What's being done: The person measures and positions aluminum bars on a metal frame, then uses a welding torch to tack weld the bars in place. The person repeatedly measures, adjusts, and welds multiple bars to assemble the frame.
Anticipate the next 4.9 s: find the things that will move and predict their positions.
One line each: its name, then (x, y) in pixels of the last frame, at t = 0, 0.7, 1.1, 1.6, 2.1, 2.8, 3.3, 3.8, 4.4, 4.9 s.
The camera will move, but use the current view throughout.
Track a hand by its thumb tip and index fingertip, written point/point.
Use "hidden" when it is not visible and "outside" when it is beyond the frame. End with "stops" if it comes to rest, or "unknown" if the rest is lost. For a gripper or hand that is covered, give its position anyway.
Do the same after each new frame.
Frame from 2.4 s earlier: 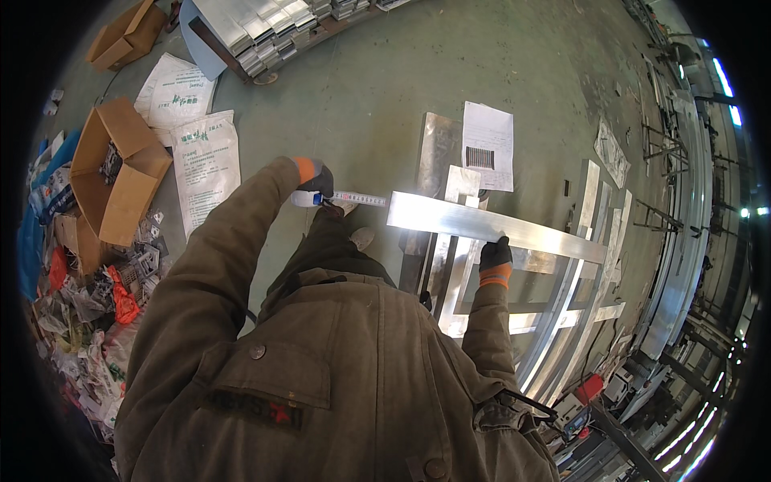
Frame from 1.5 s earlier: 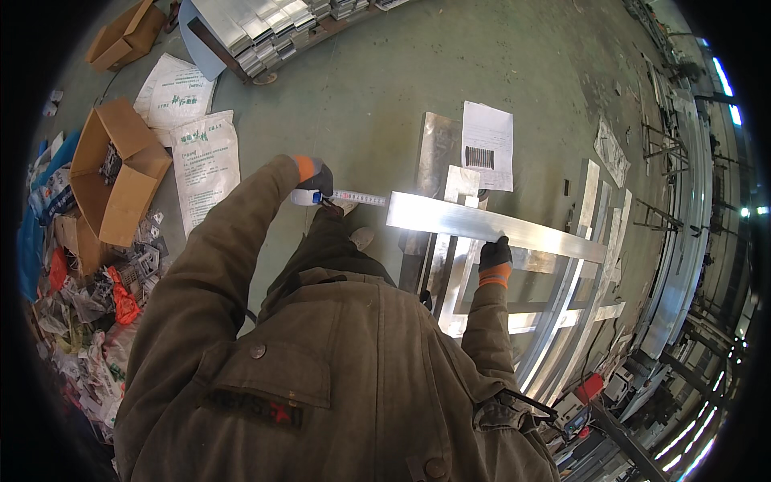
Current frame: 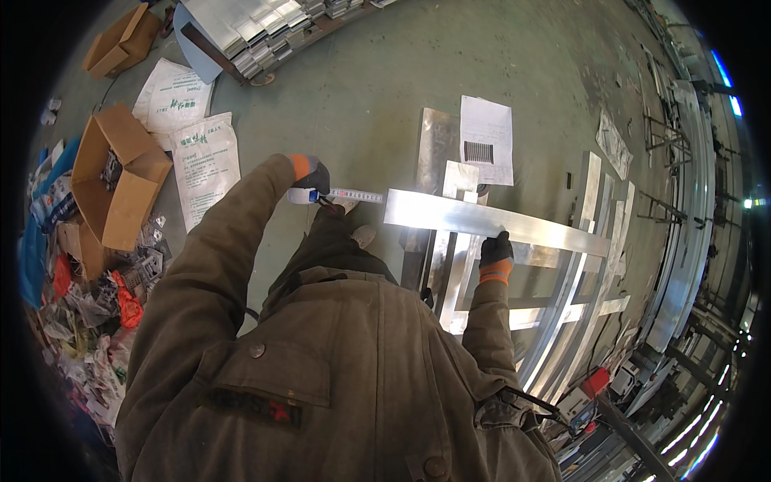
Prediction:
white and blue tape measure: (305, 195) (304, 194) (305, 194) (305, 193) (280, 199) (360, 209) (356, 216) (358, 223) stops
left hand: (320, 193)/(324, 194) (322, 192)/(324, 193) (323, 191)/(323, 191) (318, 194)/(323, 193) (294, 193)/(295, 196) (382, 195)/(384, 200) (374, 200)/(374, 207) (374, 213)/(373, 215) (366, 215)/(368, 214) (363, 219)/(371, 214)
right hand: (507, 231)/(494, 243) (507, 231)/(496, 243) (507, 231)/(496, 243) (504, 230)/(497, 242) (501, 231)/(495, 241) (496, 235)/(492, 247) (495, 241)/(488, 248) stops

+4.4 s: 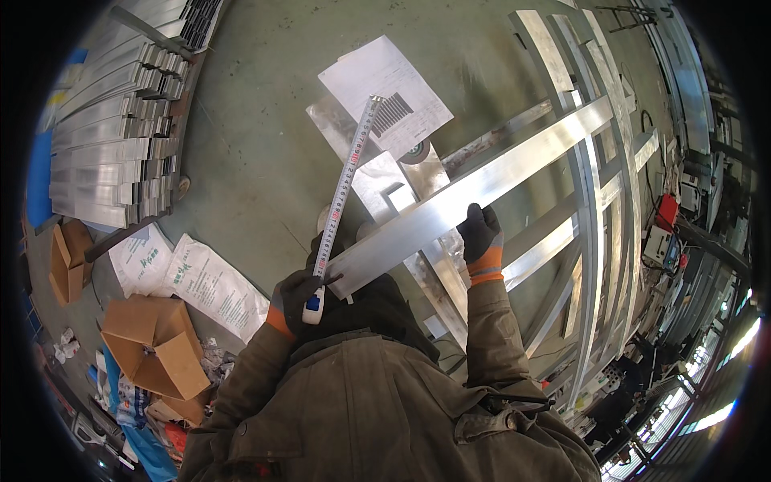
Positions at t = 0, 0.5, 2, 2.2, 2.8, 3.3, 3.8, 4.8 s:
white and blue tape measure: (313, 306) (314, 306) (288, 311) (253, 334) (264, 348) (269, 342) (274, 330) (283, 318)
left hand: (318, 291)/(321, 284) (319, 294)/(323, 283) (287, 290)/(294, 288) (257, 314)/(261, 316) (271, 334)/(272, 336) (277, 326)/(277, 328) (282, 314)/(284, 312) (291, 303)/(292, 300)
right hand: (477, 203)/(473, 219) (478, 201)/(473, 218) (475, 202)/(472, 205) (476, 200)/(474, 207) (479, 193)/(477, 206) (479, 192)/(478, 205) (486, 190)/(476, 198) (486, 187)/(476, 193)

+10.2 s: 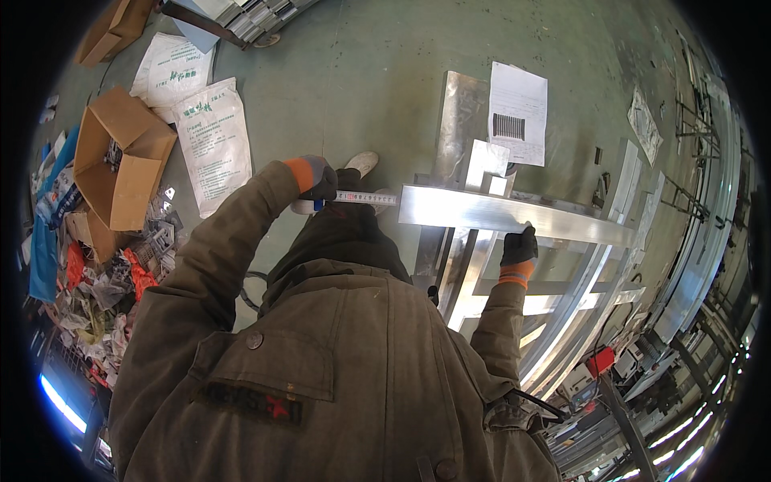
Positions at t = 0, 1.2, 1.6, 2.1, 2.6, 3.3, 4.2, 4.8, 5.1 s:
white and blue tape measure: (308, 206) (308, 207) (308, 206) (307, 206) (307, 205) (308, 206) (306, 205) (288, 203) (276, 189)
left hand: (332, 197)/(330, 197) (331, 198)/(328, 197) (331, 196)/(329, 197) (330, 197)/(329, 197) (331, 196)/(329, 196) (330, 196)/(328, 196) (329, 196)/(327, 196) (312, 196)/(306, 195) (304, 179)/(300, 181)

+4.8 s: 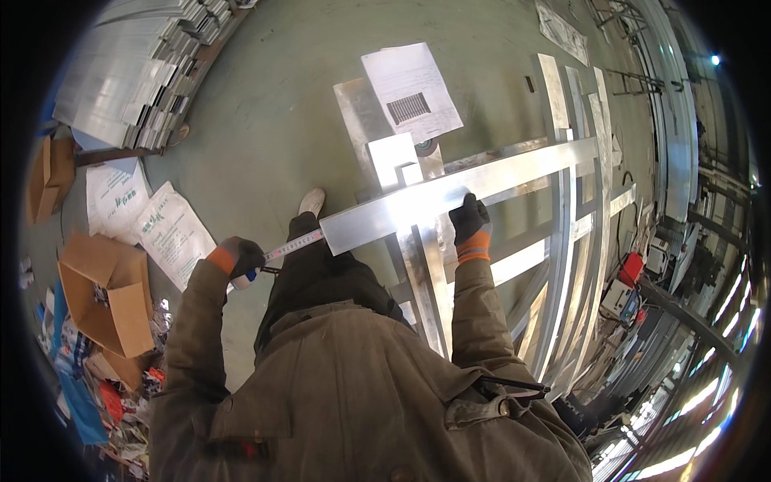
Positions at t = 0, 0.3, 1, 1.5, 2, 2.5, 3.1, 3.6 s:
white and blue tape measure: (246, 278) (231, 272) (367, 268) (349, 170) (364, 174) (361, 194) stops
aluminum bar: (465, 188) (463, 187) (493, 179) (493, 179) (493, 179) (513, 173) (490, 178) (488, 180)
left hand: (261, 264)/(258, 264) (248, 253)/(247, 255) (393, 248)/(394, 248) (373, 153)/(368, 161) (385, 164)/(390, 174) (376, 207)/(377, 206) (372, 207)/(370, 207) (376, 205)/(378, 202)
right hand: (471, 194)/(467, 204) (467, 197)/(461, 204) (400, 258)/(390, 232) (387, 261)/(393, 256) (444, 228)/(443, 228) (473, 205)/(464, 202) (469, 200)/(456, 200) (471, 200)/(456, 200)

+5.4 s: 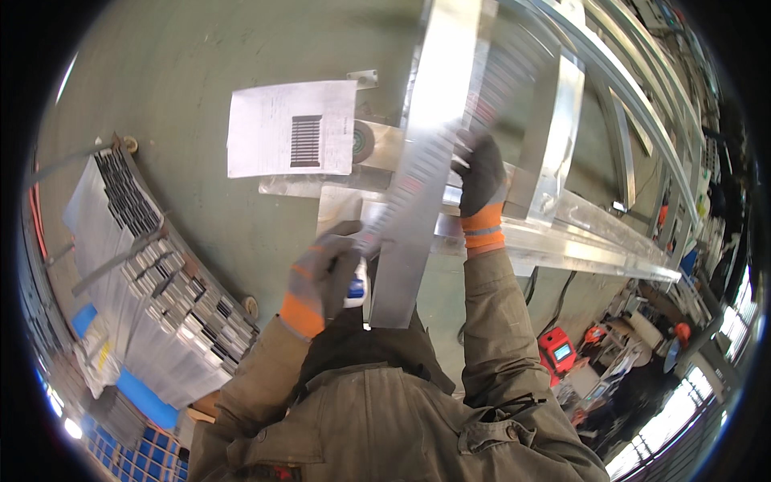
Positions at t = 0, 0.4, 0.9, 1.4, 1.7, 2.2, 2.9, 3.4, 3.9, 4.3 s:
white and blue tape measure: (355, 287) (398, 348) (385, 394) (356, 409) (359, 388) (363, 371) (369, 367) stops
aluminum bar: (437, 108) (409, 86) (409, 86) (409, 86) (403, 94) (400, 90) (404, 102) stops
left hand: (353, 260)/(359, 251) (399, 337)/(409, 321) (409, 366)/(405, 355) (407, 154)/(403, 112) (401, 177)/(376, 152) (393, 175)/(373, 151) (399, 183)/(381, 167) (398, 181)/(379, 160) (394, 173)/(377, 157) (396, 174)/(374, 162)
right hand: (484, 143)/(475, 134) (419, 338)/(427, 295) (387, 390)/(391, 376) (364, 396)/(356, 396) (367, 381)/(358, 378) (369, 366)/(363, 361) stops

